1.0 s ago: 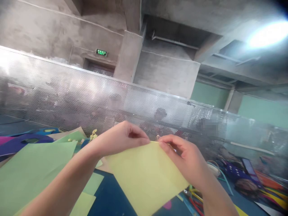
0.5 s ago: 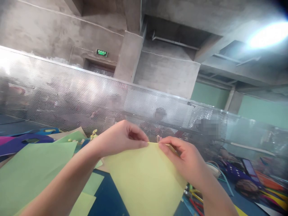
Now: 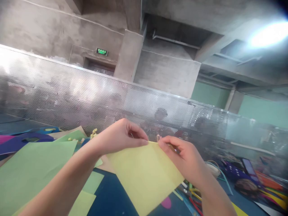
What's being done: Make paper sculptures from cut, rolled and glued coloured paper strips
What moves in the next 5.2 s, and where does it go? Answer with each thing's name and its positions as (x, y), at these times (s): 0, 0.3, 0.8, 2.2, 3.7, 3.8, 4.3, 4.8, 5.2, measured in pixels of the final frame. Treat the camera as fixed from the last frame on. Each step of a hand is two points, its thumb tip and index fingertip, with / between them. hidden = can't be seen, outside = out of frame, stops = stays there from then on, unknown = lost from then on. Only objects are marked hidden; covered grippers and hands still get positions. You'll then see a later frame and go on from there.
pale yellow paper sheet: (146, 170) (146, 169) (145, 171) (141, 175) (143, 172) (143, 172) (140, 163) (142, 170) (142, 169)
left hand: (148, 142)/(147, 145) (148, 144)/(147, 148) (146, 144)/(146, 146) (141, 148)/(140, 149) (141, 147)/(142, 148) (141, 148)/(141, 150) stops
right hand: (160, 143)/(155, 147) (159, 144)/(156, 148) (159, 145)/(152, 145) (153, 148)/(150, 151) (156, 148)/(151, 145) (156, 149)/(151, 145) (157, 147)/(151, 143) (158, 148)/(152, 144) (158, 147)/(152, 145)

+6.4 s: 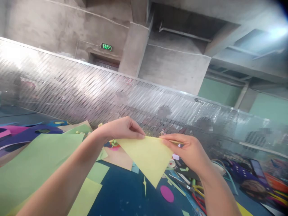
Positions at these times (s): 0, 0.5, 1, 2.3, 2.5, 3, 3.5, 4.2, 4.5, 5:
left hand: (144, 137)/(145, 140) (144, 138)/(144, 141) (143, 135)/(143, 138) (143, 136)/(144, 138) (143, 136)/(144, 139) (142, 142)/(144, 142) (144, 144)/(143, 142) (146, 140)/(145, 140) stops
right hand: (164, 141)/(160, 140) (164, 142)/(160, 141) (166, 139)/(163, 138) (166, 140)/(160, 139) (165, 141)/(159, 137) (165, 142)/(160, 140) (162, 141)/(159, 142) (164, 136)/(162, 141) (160, 141)/(160, 143) (158, 142)/(157, 142)

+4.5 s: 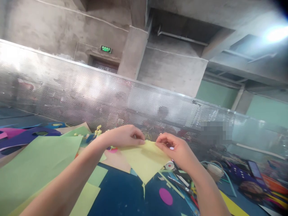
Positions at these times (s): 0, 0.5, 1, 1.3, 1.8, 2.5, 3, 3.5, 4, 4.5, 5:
pale yellow paper sheet: (145, 158) (144, 160) (145, 161) (149, 162) (149, 165) (152, 158) (150, 163) (153, 159) (153, 157) (156, 162) (156, 164)
left hand: (145, 144)/(143, 147) (146, 144)/(145, 147) (148, 143)/(148, 147) (148, 143)/(146, 146) (147, 141)/(146, 143) (148, 140)/(147, 144) (150, 141)/(148, 144) (149, 141)/(148, 147) (151, 141)/(151, 143) (151, 139)/(151, 141) (151, 139)/(151, 141)
right hand: (158, 143)/(158, 145) (156, 144)/(155, 145) (155, 144)/(153, 144) (155, 142)/(152, 147) (154, 142)/(151, 146) (155, 142)/(152, 142) (156, 141)/(152, 146) (155, 144)/(152, 146) (157, 142)/(154, 145) stops

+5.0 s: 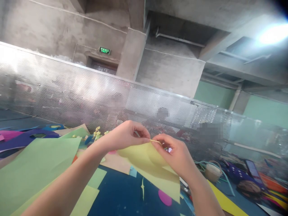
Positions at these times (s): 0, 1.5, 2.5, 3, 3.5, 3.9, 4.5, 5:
pale yellow paper sheet: (153, 165) (155, 168) (151, 170) (151, 170) (150, 171) (150, 169) (139, 167) (139, 164)
left hand: (149, 140)/(149, 142) (148, 140)/(149, 142) (148, 141)/(149, 143) (150, 141)/(149, 143) (148, 141)/(149, 143) (148, 140)/(148, 143) (141, 141)/(141, 143) (141, 140)/(141, 141)
right hand: (155, 143)/(152, 145) (157, 141)/(153, 143) (158, 142)/(154, 142) (159, 142)/(156, 143) (159, 143)/(155, 142) (161, 142)/(157, 141) (151, 142)/(148, 143) (150, 142)/(147, 141)

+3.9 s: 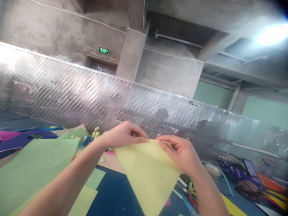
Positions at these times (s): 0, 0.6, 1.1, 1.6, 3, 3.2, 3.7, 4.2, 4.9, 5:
pale yellow paper sheet: (149, 170) (137, 168) (138, 165) (141, 167) (141, 164) (143, 166) (141, 165) (140, 164) (139, 161) (139, 162)
left hand: (147, 140)/(147, 144) (140, 141)/(139, 143) (139, 140)/(140, 142) (141, 140)/(141, 144) (142, 141)/(142, 143) (141, 141)/(141, 143) (139, 143)/(140, 143) (140, 144)/(140, 147) stops
right hand: (160, 142)/(156, 142) (150, 142)/(147, 143) (149, 142)/(146, 141) (152, 143)/(149, 143) (154, 144)/(150, 144) (153, 145)/(149, 143) (153, 145)/(149, 142) (153, 146)/(148, 140) (154, 147)/(148, 143) (153, 147)/(148, 144)

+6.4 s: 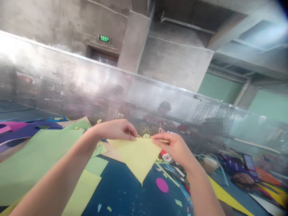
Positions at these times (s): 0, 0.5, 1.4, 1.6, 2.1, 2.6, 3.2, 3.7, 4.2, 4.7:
pale yellow paper sheet: (137, 155) (139, 155) (138, 152) (138, 156) (137, 158) (140, 155) (141, 156) (142, 154) (144, 152) (144, 151)
left hand: (137, 139)/(137, 141) (138, 139)/(139, 141) (138, 140)/(138, 142) (136, 144)/(136, 145) (134, 147)/(136, 147) (138, 144)/(137, 146) (137, 145)/(137, 146) (137, 145)/(138, 143) (135, 142)/(137, 141) (137, 141)/(137, 142)
right hand: (155, 140)/(151, 141) (153, 142)/(149, 140) (153, 142)/(149, 143) (152, 144)/(148, 145) (148, 147)/(145, 152) (150, 146)/(148, 146) (148, 147)/(145, 149) (148, 146)/(145, 148) (149, 145)/(147, 146) (150, 144)/(148, 146)

